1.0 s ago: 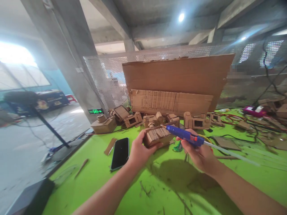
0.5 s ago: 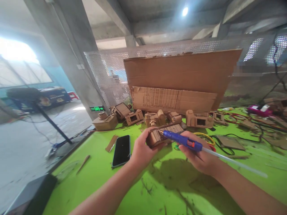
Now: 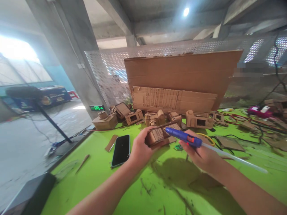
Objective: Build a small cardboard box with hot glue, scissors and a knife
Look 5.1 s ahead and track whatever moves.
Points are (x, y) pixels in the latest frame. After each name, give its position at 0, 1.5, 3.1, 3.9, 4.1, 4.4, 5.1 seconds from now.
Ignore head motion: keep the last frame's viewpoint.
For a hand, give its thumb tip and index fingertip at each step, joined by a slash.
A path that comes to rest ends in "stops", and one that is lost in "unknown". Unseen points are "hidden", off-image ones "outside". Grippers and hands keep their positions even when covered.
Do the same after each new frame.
small cardboard box: (162, 134) (160, 129) (147, 123) (156, 124) (163, 127) (167, 128) (159, 123)
blue hot glue gun: (185, 138) (194, 123) (192, 126) (191, 130) (194, 131) (198, 133) (172, 152)
left hand: (165, 143)/(157, 129) (159, 138)/(151, 125) (134, 123)/(139, 122) (142, 128)/(146, 127) (148, 131)/(153, 129) (153, 133)/(158, 131) (150, 131)/(152, 128)
right hand: (181, 141)/(183, 145) (189, 127)/(189, 133) (187, 130)/(193, 142) (178, 141)/(183, 139) unknown

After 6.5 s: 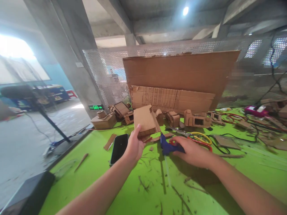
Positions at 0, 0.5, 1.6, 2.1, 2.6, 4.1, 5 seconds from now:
small cardboard box: (146, 121) (145, 119) (147, 120) (149, 116) (140, 115) (146, 113) (149, 113)
blue hot glue gun: (169, 147) (171, 136) (162, 153) stops
scissors with red and yellow handles: (194, 137) (194, 137) (187, 136) (190, 138) (191, 128) (180, 141) (182, 140)
left hand: (141, 126)/(143, 125) (138, 125)/(143, 124) (139, 125)/(146, 126) (142, 125)/(146, 124) (141, 124)/(140, 123) (149, 130)/(146, 122) (153, 132)/(152, 120)
right hand: (174, 152)/(168, 143) (175, 142)/(172, 136) (186, 139)/(183, 135) (193, 141)/(195, 139) (184, 125)/(183, 134) (173, 140)/(181, 143) (175, 139)/(185, 143)

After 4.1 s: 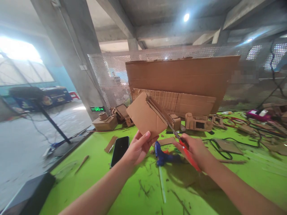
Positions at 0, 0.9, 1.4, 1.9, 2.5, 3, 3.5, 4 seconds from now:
small cardboard box: (147, 116) (150, 116) (152, 118) (149, 120) (150, 122) (151, 122) (153, 123) (154, 124)
left hand: (150, 132)/(148, 125) (154, 135)/(153, 123) (156, 140)/(153, 126) (151, 132)/(149, 125) (152, 135)/(148, 123) (152, 134)/(150, 125) (154, 136)/(151, 128) (152, 135)/(150, 125)

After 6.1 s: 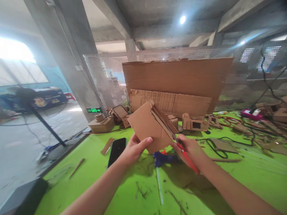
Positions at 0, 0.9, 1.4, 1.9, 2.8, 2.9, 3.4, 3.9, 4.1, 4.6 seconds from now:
small cardboard box: (151, 126) (150, 126) (150, 125) (142, 122) (144, 121) (143, 121) (135, 118) (149, 124) (154, 129) (156, 130)
scissors with red and yellow handles: (180, 146) (182, 145) hidden hidden (177, 145) (177, 145) (176, 146) (186, 135) (185, 136) (184, 139)
left hand: (150, 138)/(148, 128) (150, 138)/(147, 126) (149, 138)/(148, 127) (142, 130)/(142, 126) (142, 131)/(142, 124) (141, 132)/(141, 125) (133, 124)/(136, 122) (145, 133)/(145, 127) (151, 140)/(150, 130) (154, 140)/(152, 130)

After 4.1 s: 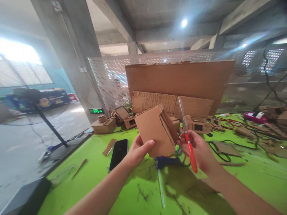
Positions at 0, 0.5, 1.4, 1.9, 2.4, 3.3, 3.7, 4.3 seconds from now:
small cardboard box: (157, 131) (158, 132) (140, 121) (140, 122) (151, 126) (155, 129) stops
scissors with red and yellow handles: (187, 138) (186, 141) (179, 149) (181, 150) (181, 150) (182, 150) (182, 150) (183, 152)
left hand: (153, 141)/(152, 131) (156, 142)/(154, 131) (140, 128)/(137, 123) (139, 128)/(137, 125) (150, 137)/(148, 127) (155, 143)/(151, 134) (153, 141)/(151, 132) (151, 140)/(151, 130)
right hand: (177, 141)/(181, 138) (178, 146)/(181, 139) (172, 150)/(178, 152) (173, 151)/(179, 154) unknown

